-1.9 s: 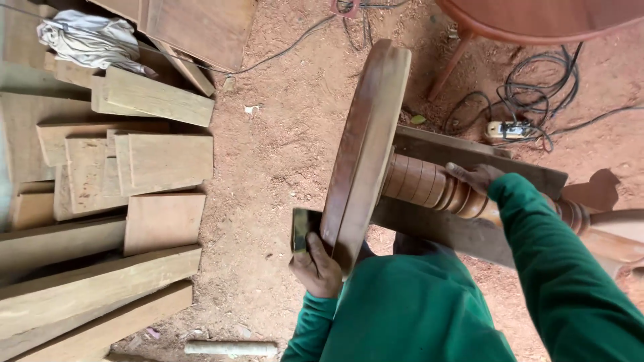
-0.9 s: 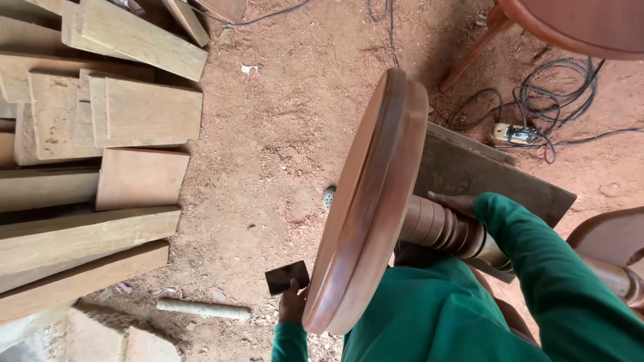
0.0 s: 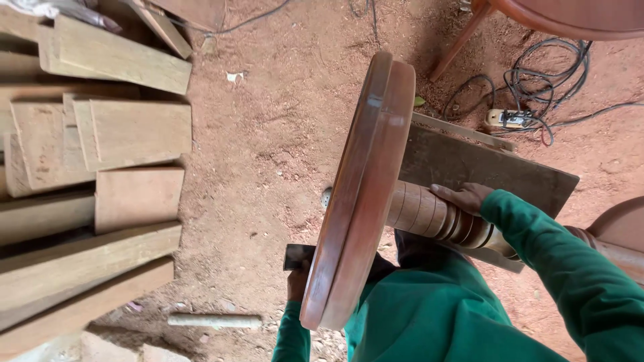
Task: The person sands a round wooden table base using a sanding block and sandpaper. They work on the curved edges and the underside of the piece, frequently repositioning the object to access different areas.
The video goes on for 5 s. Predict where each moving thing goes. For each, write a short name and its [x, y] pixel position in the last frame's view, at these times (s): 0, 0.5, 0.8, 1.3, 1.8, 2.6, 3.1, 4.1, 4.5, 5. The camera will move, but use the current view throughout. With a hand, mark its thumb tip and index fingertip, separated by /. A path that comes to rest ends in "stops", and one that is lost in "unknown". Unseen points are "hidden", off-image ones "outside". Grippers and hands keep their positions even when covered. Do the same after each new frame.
round wooden pedestal table: [404, 206] [416, 188] [413, 187] [420, 188] [452, 259] [441, 238] [433, 250] [432, 249] [435, 251] [437, 254]
folded gray sandpaper: [299, 257] [306, 229] [310, 222] [282, 213] [326, 322] [391, 209] [377, 187] [373, 209] [373, 205] [368, 203]
left hand: [311, 268]/[309, 260] [314, 227]/[318, 238] [311, 219]/[317, 225] [277, 222]/[279, 215] [339, 335]/[340, 318] [416, 191]/[422, 166] [404, 209]/[414, 184] [410, 215]/[414, 189] [413, 218]/[414, 190] [416, 224]/[413, 190]
right hand: [431, 190]/[454, 212] [438, 177]/[461, 199] [443, 177]/[460, 194] [469, 195]/[484, 184] outside/[401, 320] [380, 221]/[397, 207] [367, 198]/[393, 182] [371, 210]/[387, 194] [372, 205]/[389, 188] [367, 210]/[380, 189]

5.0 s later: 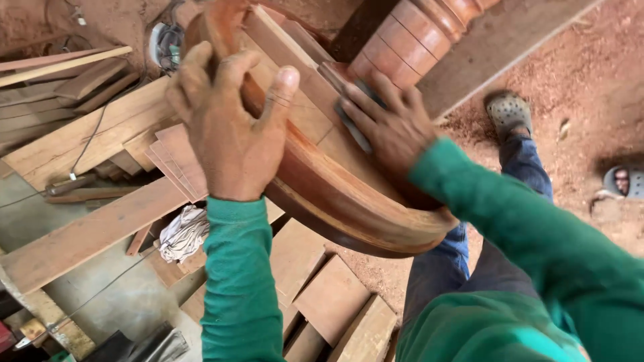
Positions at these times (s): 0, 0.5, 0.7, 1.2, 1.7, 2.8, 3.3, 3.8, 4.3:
round wooden pedestal table: [387, 58] [400, 41] [392, 49] [378, 53] [385, 65] [381, 51] [380, 56] [389, 60] [382, 45]
folded gray sandpaper: [357, 119] [357, 64] [342, 79] [359, 106] [438, 160] [385, 103] [397, 119] [416, 142] [342, 75]
left hand: [292, 73]/[259, 57] [287, 74]/[257, 54] [285, 74]/[256, 57] [286, 75]/[254, 58] [285, 76]/[253, 59] [278, 73]/[252, 56] [276, 67]/[252, 53] [275, 68]/[256, 53] [266, 69]/[246, 56]
right hand: [366, 125]/[345, 96] [364, 76]/[348, 44] [354, 99]/[338, 68] [365, 126]/[348, 83] [446, 166]/[415, 121] [397, 111]/[367, 94] [416, 137]/[379, 101] [432, 163]/[400, 131] [355, 94]/[329, 65]

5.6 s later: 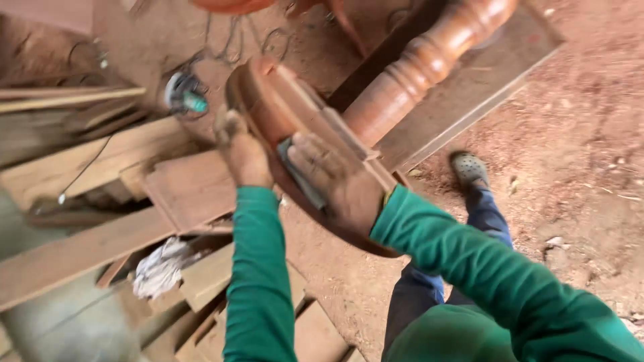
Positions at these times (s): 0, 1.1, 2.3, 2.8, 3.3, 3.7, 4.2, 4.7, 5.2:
round wooden pedestal table: [370, 116] [345, 121] [348, 98] [346, 96] [354, 108] [359, 100] [337, 130] [333, 141] [337, 130]
folded gray sandpaper: [301, 174] [294, 171] [247, 78] [259, 95] [275, 153] [293, 146] [260, 109] [364, 201] [365, 229]
left hand: [234, 110]/[224, 101] [229, 107]/[217, 96] [240, 124]/[228, 111] [238, 122]/[226, 108] [237, 119]/[225, 112] [226, 124]/[220, 113] [278, 193]/[272, 172] [275, 202]/[276, 172] [272, 200]/[282, 171]
right hand: [306, 195]/[295, 159] [312, 178]/[273, 138] [263, 100]/[239, 73] [269, 114]/[248, 81] [294, 159]/[254, 136] [323, 158]/[276, 132] [284, 113]/[266, 102] [401, 210]/[348, 194] [385, 242]/[353, 218]

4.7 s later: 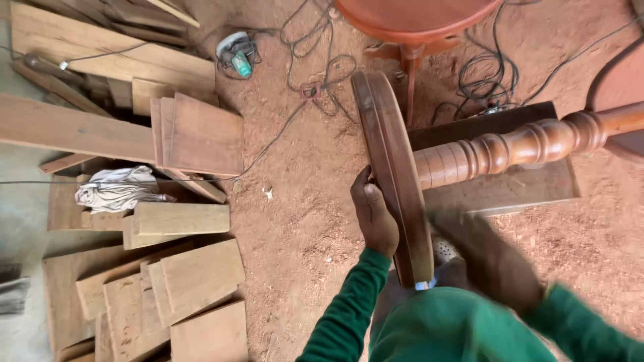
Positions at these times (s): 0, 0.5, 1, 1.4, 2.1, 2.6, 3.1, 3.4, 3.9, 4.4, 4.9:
folded gray sandpaper: [439, 223] [412, 246] [462, 298] [435, 250] [436, 223] [434, 216] [435, 240] [435, 226] [431, 220] [431, 209] [440, 243]
left hand: [370, 187]/[370, 165] [349, 184]/[358, 167] [469, 314]/[454, 269] [434, 264]/[423, 247] [436, 232]/[417, 218] [440, 231]/[421, 212] [437, 244]/[423, 258] [445, 231]/[419, 231] [432, 236]/[429, 216] [436, 234]/[420, 211] [449, 248]/[427, 230]
right hand: [461, 244]/[435, 211] [421, 264]/[408, 233] [475, 293]/[469, 292] [476, 188]/[456, 164] [473, 168]/[458, 125] [475, 171]/[463, 127] stops

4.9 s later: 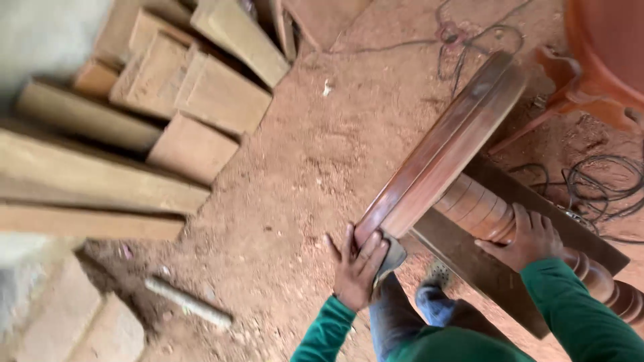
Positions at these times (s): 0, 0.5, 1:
folded gray sandpaper: [389, 256] [436, 214] [449, 199]
left hand: [392, 266]/[392, 239] [430, 229]/[433, 189] [441, 204]/[445, 166]

